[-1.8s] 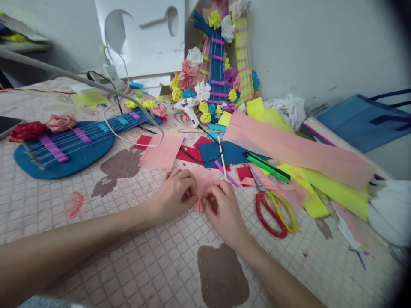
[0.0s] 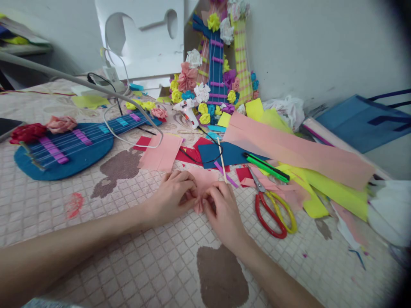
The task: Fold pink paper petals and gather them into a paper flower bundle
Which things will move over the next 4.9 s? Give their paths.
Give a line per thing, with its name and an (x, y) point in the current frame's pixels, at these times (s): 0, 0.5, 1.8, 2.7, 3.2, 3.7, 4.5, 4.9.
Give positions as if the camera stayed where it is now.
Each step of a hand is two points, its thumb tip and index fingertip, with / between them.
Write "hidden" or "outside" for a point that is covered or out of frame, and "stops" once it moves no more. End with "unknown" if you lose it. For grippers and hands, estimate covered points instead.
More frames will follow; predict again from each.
left hand: (194, 199)/(194, 199) (194, 200)/(194, 198) (198, 198)/(194, 196) (199, 199)/(192, 198) (196, 196)/(193, 197) (197, 196)/(194, 197) (201, 206)/(202, 212) (200, 207)/(203, 196)
right hand: (208, 200)/(203, 202) (208, 200)/(204, 202) (206, 200)/(204, 201) (207, 200)/(204, 202) (208, 204)/(204, 203) (202, 207)/(205, 203) (201, 208)/(204, 201) (213, 203)/(211, 195)

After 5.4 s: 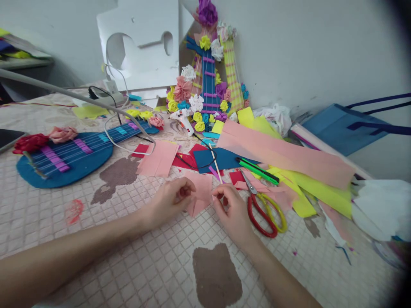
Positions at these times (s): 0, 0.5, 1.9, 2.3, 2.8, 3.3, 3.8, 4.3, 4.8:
small pink paper square: (200, 193) (196, 192) (199, 193) (210, 191) (202, 206) (205, 201) (199, 194) (205, 197) (203, 196)
left hand: (190, 196)/(194, 195) (184, 200)/(184, 184) (193, 188)/(186, 187) (203, 192)/(205, 186) (196, 192)/(192, 196) (195, 188)/(199, 184) (190, 173)/(191, 161) (188, 207)/(192, 210) (190, 204)/(191, 207)
right hand: (218, 198)/(213, 198) (206, 203)/(204, 198) (212, 195)/(215, 177) (221, 187)/(221, 190) (215, 197)/(217, 181) (220, 193)/(219, 192) (220, 205)/(211, 198) (220, 210)/(214, 209) (213, 206)/(212, 211)

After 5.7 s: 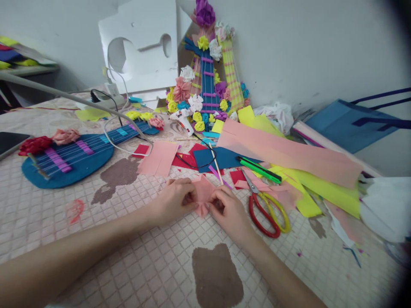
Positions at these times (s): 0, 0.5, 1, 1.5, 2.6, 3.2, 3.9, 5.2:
left hand: (194, 204)/(193, 204) (194, 201)/(194, 204) (195, 202)/(194, 202) (194, 201)/(194, 202) (194, 201)/(195, 201) (196, 201)/(197, 201) (198, 224)/(197, 202) (205, 207)/(207, 208)
right hand: (211, 203)/(211, 206) (209, 203)/(211, 206) (209, 202)/(210, 204) (209, 202)/(210, 206) (208, 202)/(210, 205) (209, 204)/(206, 205) (207, 215)/(206, 205) (217, 211)/(212, 197)

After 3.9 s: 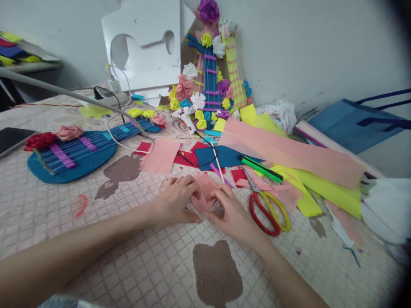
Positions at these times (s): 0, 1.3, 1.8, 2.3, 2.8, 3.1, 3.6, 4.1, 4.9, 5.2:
left hand: (199, 221)/(198, 199) (206, 205)/(208, 205) (202, 209)/(208, 205) (200, 208)/(205, 199) (182, 197)/(190, 192) (191, 198)/(197, 196) (193, 208)/(194, 203) (193, 205)/(194, 206) (195, 198)/(193, 201) (195, 199)/(195, 201)
right hand: (208, 212)/(207, 203) (218, 208)/(213, 195) (220, 197)/(216, 193) (212, 205)/(206, 202) (212, 208)/(206, 205) (218, 201)/(214, 200) (215, 208)/(213, 207) (214, 205)/(214, 209) (211, 202)/(214, 206) (210, 202)/(213, 206)

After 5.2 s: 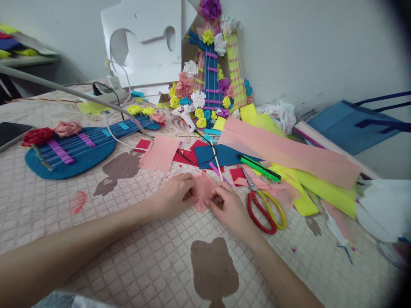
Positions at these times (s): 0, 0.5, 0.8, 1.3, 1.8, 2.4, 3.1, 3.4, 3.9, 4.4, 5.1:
left hand: (193, 197)/(193, 198) (195, 196)/(193, 198) (194, 197)/(194, 198) (194, 197)/(194, 197) (196, 197)/(195, 198) (195, 196)/(197, 195) (202, 206)/(197, 200) (197, 219)/(197, 199) (190, 196)/(195, 199) (198, 200)/(200, 202) (196, 203)/(200, 199)
right hand: (208, 200)/(212, 204) (209, 199)/(211, 203) (208, 199)/(210, 203) (208, 199)/(208, 202) (207, 198)/(209, 202) (209, 199)/(208, 197) (208, 204)/(206, 202) (205, 216)/(207, 202) (198, 205)/(206, 202) (201, 207)/(206, 200) (211, 200)/(206, 201)

